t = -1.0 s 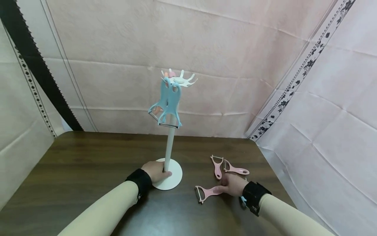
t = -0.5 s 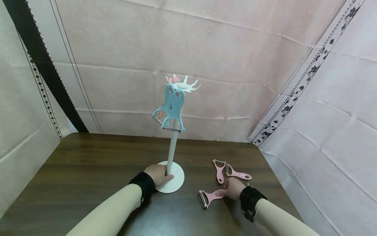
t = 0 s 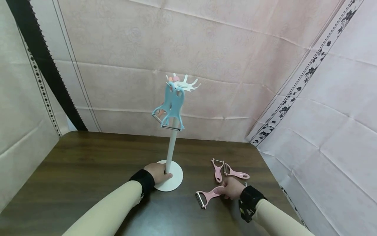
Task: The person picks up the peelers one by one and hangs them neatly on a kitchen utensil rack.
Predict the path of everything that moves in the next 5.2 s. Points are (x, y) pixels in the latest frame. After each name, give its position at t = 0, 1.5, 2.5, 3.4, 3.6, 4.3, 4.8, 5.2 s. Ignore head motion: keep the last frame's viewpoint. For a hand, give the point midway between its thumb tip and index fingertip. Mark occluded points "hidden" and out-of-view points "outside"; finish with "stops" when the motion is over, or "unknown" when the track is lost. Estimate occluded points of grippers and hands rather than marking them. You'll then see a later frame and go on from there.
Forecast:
pink peeler: (209, 195) (210, 120) (191, 96) (189, 97) (189, 96) (187, 102) stops
right hand: (218, 192) (213, 112) (188, 77) (183, 79) (180, 80) (198, 119) (214, 160) (218, 169)

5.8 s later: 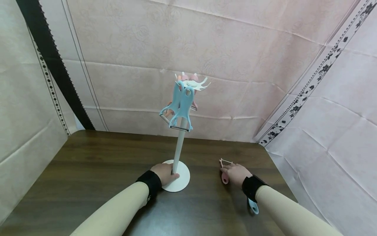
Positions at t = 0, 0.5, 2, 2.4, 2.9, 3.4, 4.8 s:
pink peeler: (224, 172) (222, 172) (211, 170) (213, 143) (220, 106) (211, 88) (201, 98)
right hand: (224, 172) (221, 172) (215, 171) (214, 147) (217, 111) (209, 95) (203, 102)

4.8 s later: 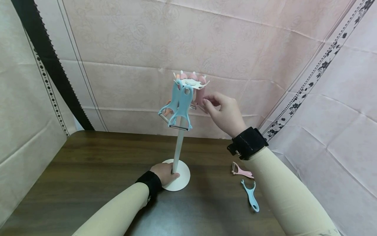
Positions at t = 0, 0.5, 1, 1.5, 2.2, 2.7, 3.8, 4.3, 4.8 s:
pink peeler: (243, 172) (243, 172) (243, 172) (243, 172) (245, 172) (242, 172) (222, 159) (217, 136) (212, 111)
right hand: (203, 101) (217, 126) (241, 160) (251, 171) (249, 175) (246, 174) (225, 151) (226, 123) (225, 97)

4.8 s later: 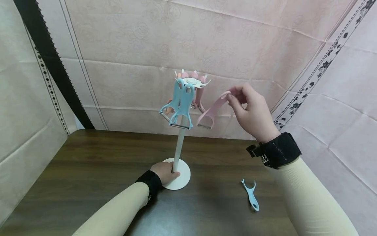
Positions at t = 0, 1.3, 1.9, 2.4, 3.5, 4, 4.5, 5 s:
pink peeler: (214, 109) (196, 103) stops
light blue peeler: (251, 195) (251, 195) (251, 195) (251, 195) (250, 195) (245, 192) (240, 189) (237, 186)
right hand: (226, 96) (205, 86) (208, 86) (219, 107) (248, 185) (248, 190) (246, 190) (244, 189)

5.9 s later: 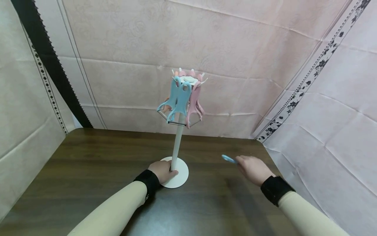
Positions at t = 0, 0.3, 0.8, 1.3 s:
light blue peeler: (232, 161) (233, 132) (228, 104) hidden
right hand: (236, 164) (236, 138) (229, 109) unknown

